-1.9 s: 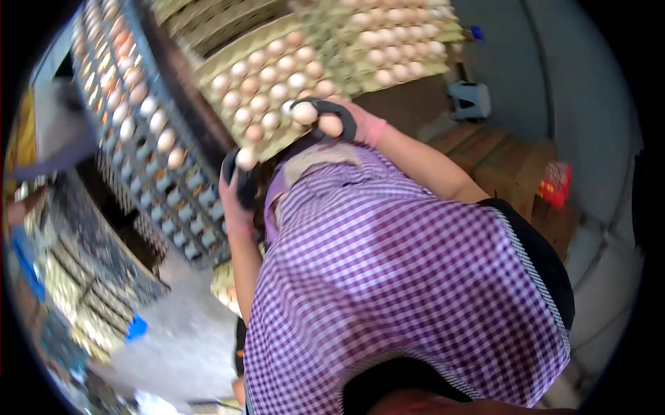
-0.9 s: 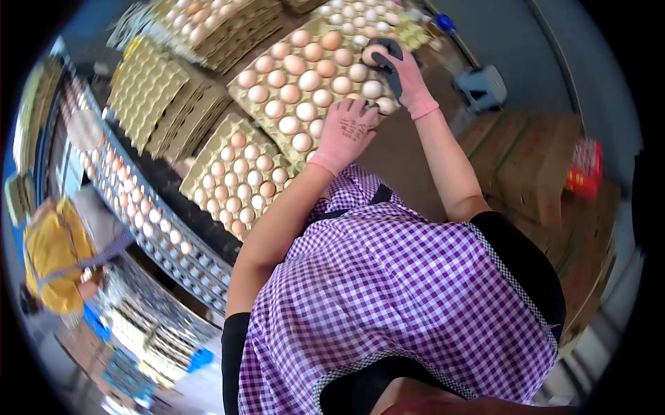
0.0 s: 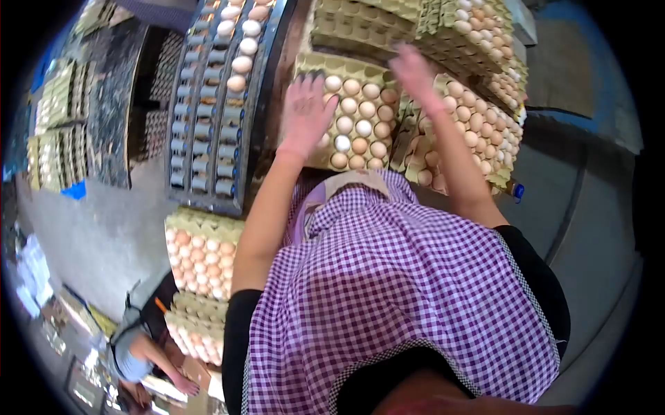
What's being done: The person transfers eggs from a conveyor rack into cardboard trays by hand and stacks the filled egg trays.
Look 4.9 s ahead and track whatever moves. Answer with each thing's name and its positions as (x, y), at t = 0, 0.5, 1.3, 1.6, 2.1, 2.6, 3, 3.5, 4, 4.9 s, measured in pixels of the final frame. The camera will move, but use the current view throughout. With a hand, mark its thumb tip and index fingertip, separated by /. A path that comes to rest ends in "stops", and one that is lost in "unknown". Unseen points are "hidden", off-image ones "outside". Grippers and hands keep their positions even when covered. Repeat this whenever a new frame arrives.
white egg: (332, 83) (328, 101) (280, 147) (180, 175) hidden hidden hidden hidden hidden hidden
pale pink egg: (351, 87) (351, 87) (236, 113) (217, 120) (216, 138) hidden hidden hidden hidden hidden
cream egg: (371, 91) (365, 100) (210, 149) (156, 177) hidden hidden hidden hidden hidden hidden
off-white egg: hidden hidden hidden hidden hidden (341, 136) (335, 130) (296, 154) (260, 179) hidden
off-white egg: hidden hidden hidden hidden hidden (327, 146) (313, 147) (289, 174) (266, 202) hidden
white egg: hidden hidden hidden hidden hidden hidden hidden hidden (348, 164) (310, 171)
left hand: (333, 100)/(318, 77) (328, 111)/(319, 100) (311, 134)/(301, 124) (232, 133)/(216, 135) (244, 155)/(217, 151) (335, 161)/(322, 144) (316, 157)/(309, 146) (314, 175)/(311, 171) (275, 205)/(257, 209) (295, 202)/(288, 190)
right hand: (397, 67)/(400, 52) (354, 113)/(359, 96) (356, 110)/(347, 90) (238, 109)/(223, 91) (231, 72)/(219, 57) (345, 147)/(343, 123) (339, 140)/(335, 123) (339, 164)/(321, 154) (268, 179)/(250, 164) (324, 168)/(315, 155)

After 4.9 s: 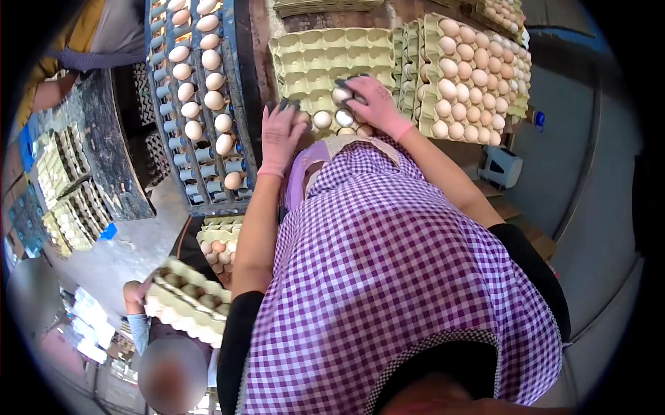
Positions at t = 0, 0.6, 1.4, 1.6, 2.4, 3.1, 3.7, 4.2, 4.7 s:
white egg: (342, 95) (366, 91) (395, 97) (319, 79) hidden hidden hidden hidden hidden
tan egg: hidden (361, 112) (322, 103) (310, 101) hidden hidden hidden hidden hidden
tan egg: hidden (378, 121) (378, 121) (378, 121) (378, 121) (378, 121) (280, 92) (231, 83) (257, 74)
light brown egg: hidden (356, 123) (356, 123) (356, 123) (356, 123) hidden hidden (197, 106) hidden
light brown egg: hidden (380, 122) (380, 122) (380, 122) (380, 122) (380, 122) (301, 83) (240, 61) (267, 52)
left hand: (300, 123)/(297, 106) (318, 124)/(317, 104) (375, 124)/(371, 107) (307, 113)/(296, 95) (226, 81)/(204, 71) (321, 129)/(329, 119) (356, 123)/(354, 120) (230, 84)/(211, 81) (230, 84)/(200, 82)
right hand: (351, 101)/(347, 83) (378, 89)/(373, 78) (402, 100)/(400, 80) (341, 81)/(332, 54) (246, 50)/(234, 34) (368, 109)/(366, 99) (376, 132)/(375, 123) (261, 58)/(250, 37) (291, 61)/(279, 38)

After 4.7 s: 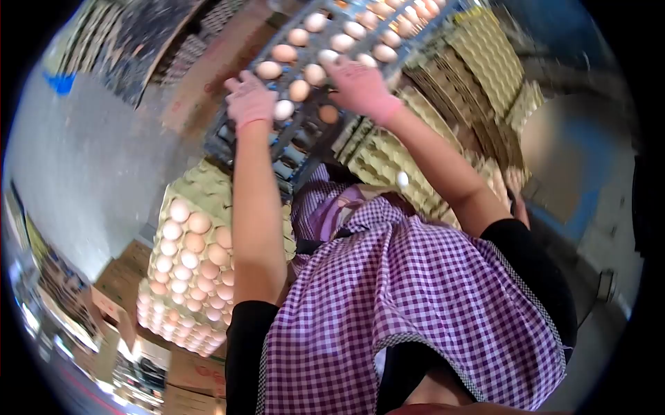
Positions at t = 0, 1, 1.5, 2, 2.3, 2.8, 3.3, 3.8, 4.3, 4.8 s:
green cardboard egg tray: (407, 151) (359, 129) (358, 77) (383, 48) (352, 59) (381, 54) outside (316, 25) stops
small bright white egg: (402, 179) (374, 157) (496, 82) (522, 68) (518, 54) hidden hidden hidden hidden hidden
pale egg: hidden hidden hidden hidden hidden hidden (325, 117) (325, 117) (311, 112) (299, 108)
pale egg: hidden hidden hidden hidden hidden hidden (372, 116) (372, 116) (367, 106) (362, 96)
left hand: (271, 91)/(244, 79) (323, 161)/(317, 149) (273, 124)/(266, 106) (351, 116)/(333, 102) (336, 114)/(323, 102) (335, 121)/(322, 109) (278, 112)/(277, 98) (281, 179)/(280, 168) (318, 112)/(304, 96) (301, 112)/(294, 103)
right hand: (332, 89)/(329, 65) (372, 160)/(374, 156) (454, 88)/(439, 75) (501, 67)/(502, 67) (507, 62)/(506, 62) (434, 120)/(432, 84) (371, 22)/(361, 1) (365, 25)/(358, 4) (348, 98)/(350, 80) (361, 106)/(363, 98)

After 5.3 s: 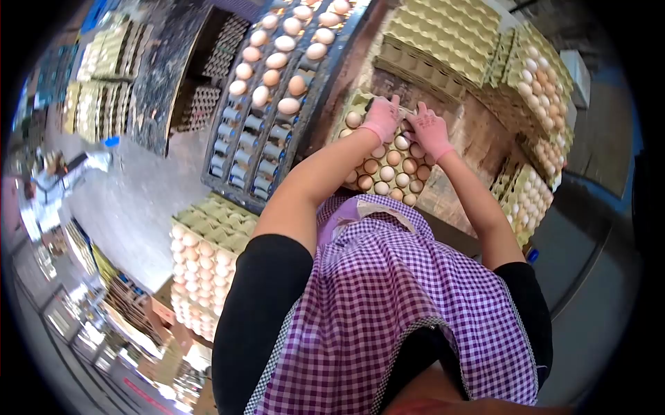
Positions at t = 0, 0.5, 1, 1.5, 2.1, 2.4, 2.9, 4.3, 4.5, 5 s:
brown egg: (351, 132) (293, 146) hidden hidden hidden hidden hidden hidden hidden hidden
light brown egg: (367, 127) (305, 132) hidden hidden hidden hidden hidden hidden hidden hidden
pale pink egg: hidden hidden hidden (468, 135) (481, 128) (504, 154) hidden hidden hidden hidden
cream egg: hidden hidden hidden hidden (439, 80) (432, 63) hidden hidden hidden hidden
left hand: (394, 120)/(390, 114) (304, 150)/(285, 141) (305, 122)/(292, 115) (416, 119)/(417, 90) (438, 90)/(438, 74) (432, 58)/(437, 60) (463, 107)/(462, 95) (393, 21)/(374, 3) (373, 22)/(352, 6) (430, 95)/(436, 66)
right hand: (410, 134)/(409, 117) (317, 132)/(315, 110) (307, 112)/(293, 99) (468, 139)/(480, 127) (471, 134)/(486, 122) (496, 157)/(508, 135) (478, 137)/(484, 123) (403, 12)/outside (400, 31)/(396, 10) (480, 137)/(496, 123)

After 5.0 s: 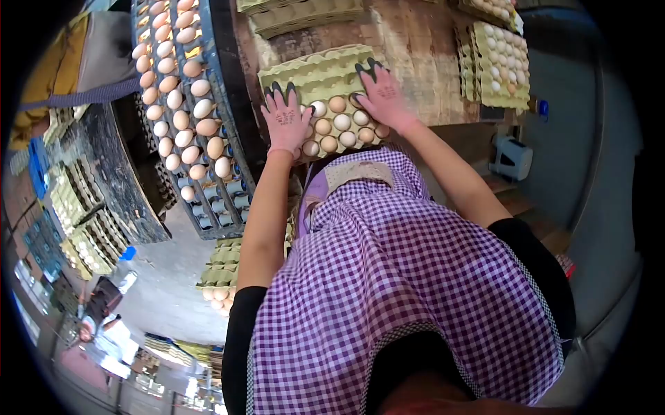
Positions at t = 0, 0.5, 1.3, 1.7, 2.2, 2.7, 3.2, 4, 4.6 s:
white egg: (318, 109) (318, 109) (309, 129) (273, 157) hidden hidden hidden hidden hidden
brown egg: (337, 105) (337, 105) (331, 116) (271, 141) hidden hidden hidden hidden hidden
white egg: hidden hidden hidden hidden hidden hidden (297, 137) (311, 144) hidden
white egg: hidden hidden hidden hidden hidden hidden (316, 153) (329, 145) (245, 133)
left hand: (310, 112)/(296, 91) (303, 118)/(296, 108) (312, 139)/(298, 129) (271, 163)/(244, 159) (258, 133)/(240, 130) (305, 140)/(302, 126) (296, 146)/(290, 129) (312, 155)/(300, 144) (262, 170)/(246, 162)
right hand: (366, 102)/(365, 82) (366, 116)/(364, 99) (339, 124)/(330, 101) (282, 138)/(266, 123) (299, 98)/(288, 78) (341, 135)/(334, 119) (336, 139)/(330, 122) (336, 152)/(329, 134) (259, 130)/(249, 126)

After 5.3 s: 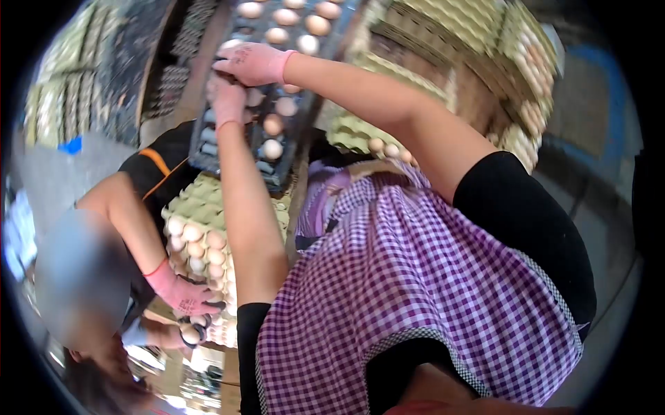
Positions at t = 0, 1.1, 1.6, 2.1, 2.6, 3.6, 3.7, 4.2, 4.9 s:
pale pink egg: hidden (397, 132) (398, 131) (397, 103) hidden hidden hidden hidden hidden
white egg: hidden (383, 116) (383, 116) (383, 116) (377, 121) (401, 99) (397, 96) (373, 119) (276, 112)
tan egg: hidden hidden hidden (346, 132) (342, 128) (348, 106) (343, 106) (327, 133) (265, 128)
pale pink egg: hidden hidden (359, 125) (336, 112) (326, 132) (338, 130) (336, 128) (328, 152) (258, 144)
light brown egg: hidden (385, 134) (385, 134) (385, 134) (385, 134) (418, 119) (415, 118) (374, 113) (301, 112)
left hand: (233, 79)/(215, 75) (357, 142)/(363, 130) (361, 133)/(354, 116) (331, 107)/(337, 101) (339, 131)/(332, 117) (341, 111)/(345, 113) (336, 112)/(340, 109) (321, 138)/(325, 132) (268, 140)/(241, 138)
right hand: (236, 75)/(224, 68) (415, 118)/(408, 109) (403, 133)/(399, 121) (401, 103)/(391, 93) (383, 125)/(379, 114) (407, 100)/(405, 96) (405, 100)/(401, 95) (377, 124)/(376, 110) (295, 116)/(297, 90)

